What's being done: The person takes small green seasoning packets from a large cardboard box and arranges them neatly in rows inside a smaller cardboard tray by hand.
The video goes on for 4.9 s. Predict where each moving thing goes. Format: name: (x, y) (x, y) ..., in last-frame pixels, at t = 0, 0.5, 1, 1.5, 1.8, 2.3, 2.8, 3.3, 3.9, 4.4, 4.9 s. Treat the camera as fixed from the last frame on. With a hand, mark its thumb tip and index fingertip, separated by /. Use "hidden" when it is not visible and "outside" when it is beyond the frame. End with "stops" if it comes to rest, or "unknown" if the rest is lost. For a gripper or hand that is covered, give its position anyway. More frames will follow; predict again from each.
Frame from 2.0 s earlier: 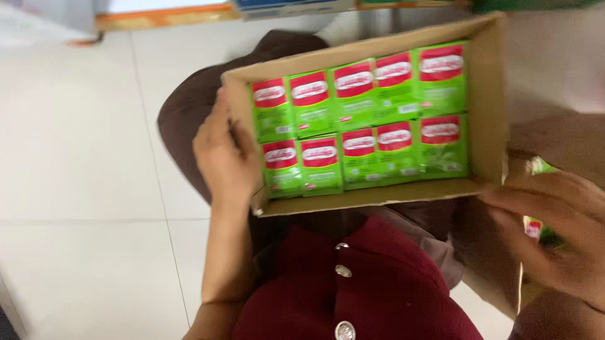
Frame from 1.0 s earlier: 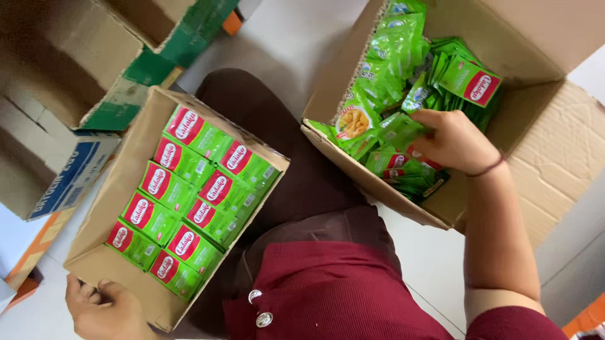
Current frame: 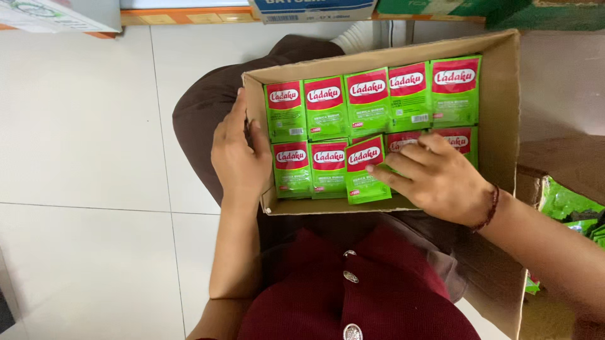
green Ladaku seasoning packet: hidden hidden hidden hidden hidden hidden (584, 253) (473, 170) (404, 156) (413, 160) (413, 160)
left hand: (252, 124)/(240, 93) (294, 128)/(281, 105) (343, 179)/(353, 172) (329, 137)/(324, 111) (329, 130)/(327, 107) (348, 128)/(352, 108) (364, 134)/(364, 115) (414, 177)/(418, 144) (376, 145)/(398, 134) (380, 134)/(402, 126) (427, 151)/(429, 140)
right hand: (391, 170)/(372, 169) (402, 180)/(399, 149) (403, 181)/(406, 149) outside/(591, 247) (543, 248)/(543, 234) (497, 245)/(501, 245) (577, 274)/(580, 269) (498, 184)/(529, 184) (510, 158)/(520, 165) (556, 198)/(566, 203) (544, 259)/(548, 249)

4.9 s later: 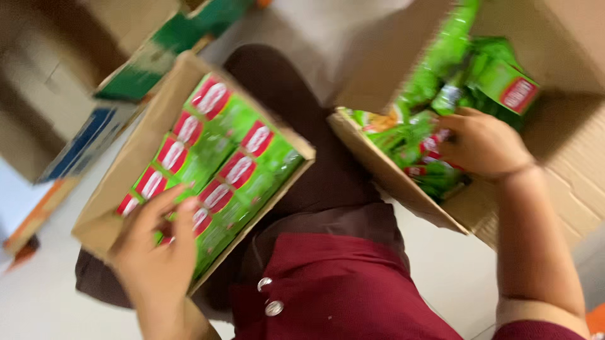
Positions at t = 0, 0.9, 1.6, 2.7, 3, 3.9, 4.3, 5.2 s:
green Ladaku seasoning packet: hidden (423, 143) (228, 202) (267, 157) (265, 155) (261, 151) stops
green Ladaku seasoning packet: hidden hidden hidden hidden hidden hidden (414, 144) (233, 150)
left hand: (194, 199)/(188, 190) (180, 194)/(179, 184) (208, 220)/(212, 210) (256, 175)/(244, 165) (258, 177)/(240, 179) (263, 196)/(262, 170) (252, 194)/(247, 171) (208, 190)/(202, 194)
right hand: (439, 147)/(438, 135) (452, 136)/(455, 137) (218, 203)/(223, 197) (319, 181)/(323, 160) (337, 176)/(341, 157) (421, 146)/(422, 131) (434, 139)/(436, 132) (229, 186)/(231, 162)

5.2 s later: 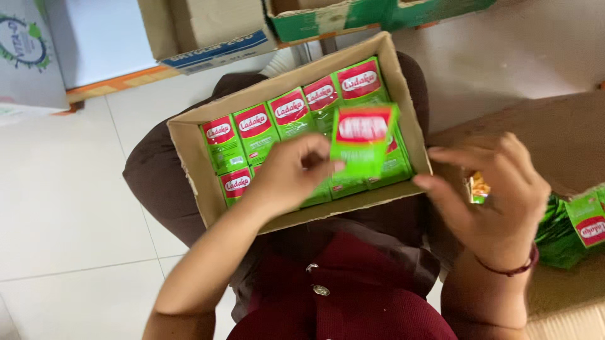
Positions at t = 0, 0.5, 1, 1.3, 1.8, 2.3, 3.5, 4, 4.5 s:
green Ladaku seasoning packet: (362, 140) (358, 94) (364, 91) (353, 85) stops
left hand: (343, 166)/(333, 165) (347, 121)/(343, 99) (345, 118)/(339, 83) (335, 120)/(332, 106) (316, 131)/(329, 122) (284, 146)/(298, 135) (321, 154)/(321, 130) (385, 197)/(391, 175) (406, 203)/(415, 183)
right hand: (406, 181)/(425, 162) (416, 180)/(428, 166) (417, 187)/(429, 170) (407, 176)/(418, 162) (351, 133)/(341, 110) (343, 137)/(323, 120) (526, 242)/(494, 217) (516, 205)/(529, 192) (492, 217)/(491, 212)

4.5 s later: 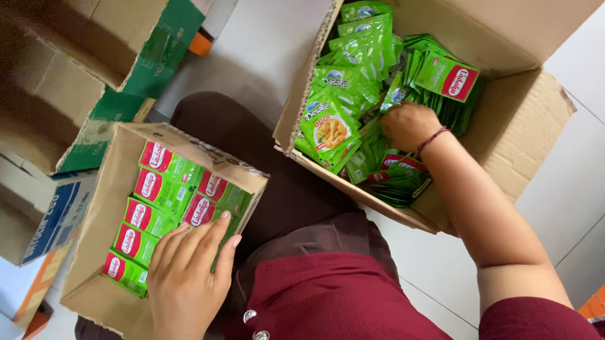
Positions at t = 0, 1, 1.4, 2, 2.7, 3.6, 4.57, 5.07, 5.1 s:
small cardboard tray: (165, 227) (165, 227) (167, 229) (165, 225) (169, 215) (154, 226) stops
green Ladaku seasoning packet: hidden (144, 233) (124, 260) (100, 296) (118, 272) stops
green Ladaku seasoning packet: (447, 76) hidden hidden hidden hidden (427, 73) (275, 277) (194, 208) (199, 203)
left hand: (237, 236)/(228, 217) outside outside outside/(14, 336) (59, 339)/(38, 333) (150, 276)/(135, 266) (234, 277)/(251, 253) (180, 225)/(181, 226) (185, 219)/(187, 221)
right hand: (393, 137)/(391, 132) (118, 257)/(119, 267) (93, 274)/(89, 281) (93, 316)/(76, 316) (120, 307)/(78, 295) (423, 102)/(440, 77) (288, 242)/(271, 248) (242, 216)/(225, 201) (244, 215)/(228, 200)

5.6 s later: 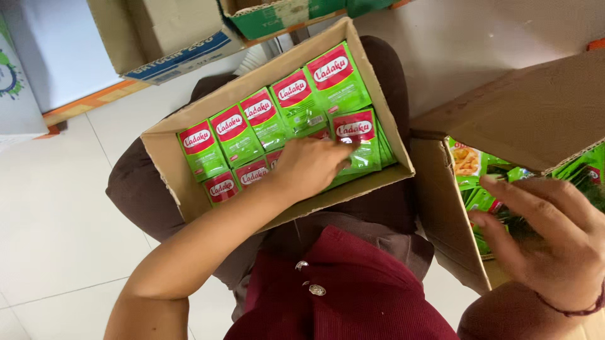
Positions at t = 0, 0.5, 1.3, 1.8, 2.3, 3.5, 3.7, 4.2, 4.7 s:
green Ladaku seasoning packet: hidden hidden (583, 145) (587, 149) (461, 226) hidden hidden hidden (289, 178)
green Ladaku seasoning packet: hidden hidden hidden hidden hidden hidden hidden (560, 153) (461, 158)
left hand: (349, 161)/(344, 159) (367, 170)/(361, 156) (355, 166)/(360, 153) (345, 163)/(353, 158) (215, 153)/(212, 137) (292, 192)/(306, 180) (309, 185)/(323, 166) (318, 188)/(329, 167) (190, 163)/(194, 140)
right hand: (471, 207)/(487, 183) outside (565, 162)/(591, 157) (573, 170)/(576, 168) (541, 157)/(530, 136) unknown

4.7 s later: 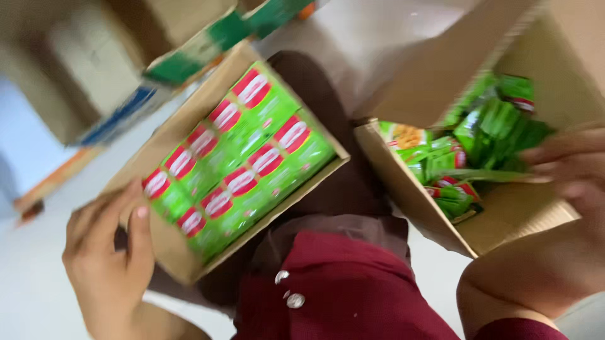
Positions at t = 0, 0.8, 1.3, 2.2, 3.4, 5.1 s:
green Ladaku seasoning packet: (416, 127) (248, 185) (240, 193) stops
green Ladaku seasoning packet: hidden hidden hidden (519, 113) (397, 183) hidden
left hand: (143, 205)/(142, 182) (231, 241)/(224, 226) (251, 255)/(230, 232) (278, 232)/(272, 209) (168, 233)/(155, 216) (233, 204)/(219, 182)

